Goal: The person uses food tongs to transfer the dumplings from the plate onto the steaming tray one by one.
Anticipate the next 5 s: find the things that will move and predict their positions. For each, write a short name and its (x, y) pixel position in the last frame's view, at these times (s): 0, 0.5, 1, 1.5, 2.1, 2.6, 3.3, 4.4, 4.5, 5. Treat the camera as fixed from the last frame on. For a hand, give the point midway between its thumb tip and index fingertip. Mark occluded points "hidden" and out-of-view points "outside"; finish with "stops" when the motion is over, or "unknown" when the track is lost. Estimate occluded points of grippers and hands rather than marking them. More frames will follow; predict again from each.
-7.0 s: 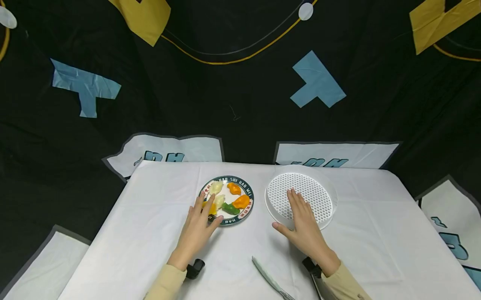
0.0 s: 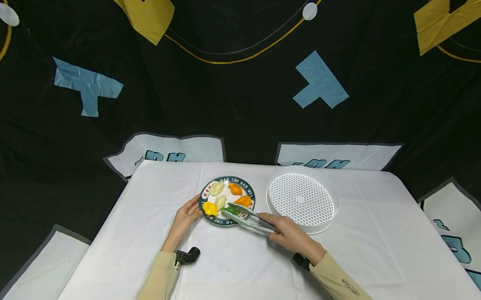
metal tongs with green tips: (254, 223) (253, 221) (258, 209) (277, 199) (308, 191) (320, 190) (321, 190) (284, 204) (280, 205) (270, 207)
green dumpling: (232, 211) (231, 211) (235, 201) (253, 189) (285, 177) (299, 178) stops
right hand: (258, 222) (259, 221) (265, 212) (286, 203) (314, 196) (324, 195) (325, 195) (290, 206) (287, 208) (275, 209)

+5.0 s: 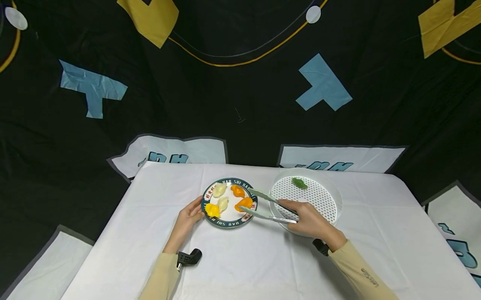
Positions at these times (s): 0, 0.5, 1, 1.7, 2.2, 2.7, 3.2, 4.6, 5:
metal tongs with green tips: (272, 209) (267, 210) (263, 211) (267, 206) (271, 204) (290, 200) (318, 201) (334, 204) (321, 201)
orange dumpling: (244, 203) (244, 203) (244, 205) (244, 198) (248, 195) (266, 189) (295, 189) (315, 197) (315, 197)
right hand: (278, 211) (272, 212) (268, 212) (272, 207) (278, 206) (296, 204) (321, 206) (338, 208) (324, 205)

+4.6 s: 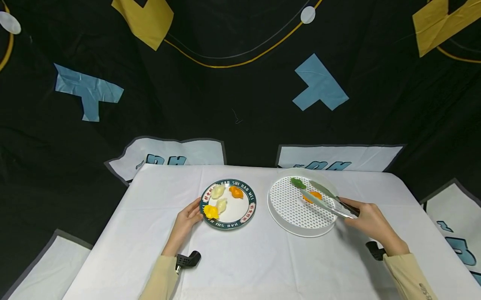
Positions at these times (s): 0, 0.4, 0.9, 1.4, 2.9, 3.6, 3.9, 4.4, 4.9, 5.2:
metal tongs with green tips: (332, 203) (320, 201) (289, 199) (264, 201) (261, 200) (269, 200) (277, 196) (305, 197) (329, 199) (339, 200)
orange dumpling: (236, 193) (236, 193) (236, 193) (236, 193) (237, 190) (242, 188) (250, 184) (278, 181) (301, 182) (310, 184)
right hand: (336, 207) (322, 204) (293, 202) (270, 203) (265, 202) (274, 202) (285, 201) (311, 202) (332, 205) (341, 204)

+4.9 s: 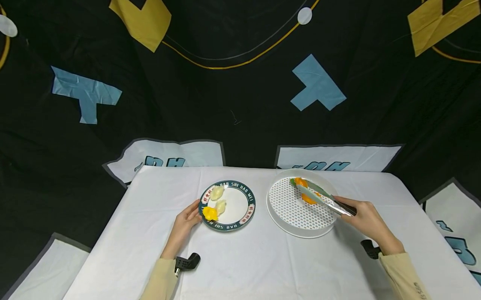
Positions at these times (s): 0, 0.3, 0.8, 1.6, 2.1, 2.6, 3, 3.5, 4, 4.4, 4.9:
metal tongs with green tips: (328, 199) (338, 200) (342, 200) (323, 198) (294, 200) (265, 208) (250, 213) (245, 213) (249, 211) (257, 206) (281, 200)
orange dumpling: (300, 182) (309, 184) stops
white dumpling: (220, 207) (220, 207) (220, 207) (220, 207) (220, 207) (220, 207) (220, 207) (220, 207) (224, 205) (230, 198) (253, 186)
right hand: (331, 205) (340, 204) (343, 205) (327, 202) (299, 203) (271, 209) (255, 212) (249, 212) (254, 212) (263, 208) (287, 203)

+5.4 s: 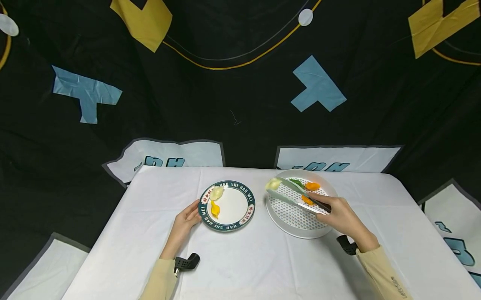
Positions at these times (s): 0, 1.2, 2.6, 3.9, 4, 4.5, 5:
metal tongs with green tips: (301, 200) (315, 204) (272, 198) (239, 201) (239, 201) (244, 200) (259, 196)
white dumpling: (274, 183) (291, 191) hidden (293, 197) (293, 197) (293, 197) hidden
white dumpling: (216, 193) (216, 193) (216, 193) (217, 193) (217, 193) (220, 192) (232, 185)
right hand: (307, 204) (319, 208) (276, 201) (241, 202) (240, 202) (247, 201) (264, 198)

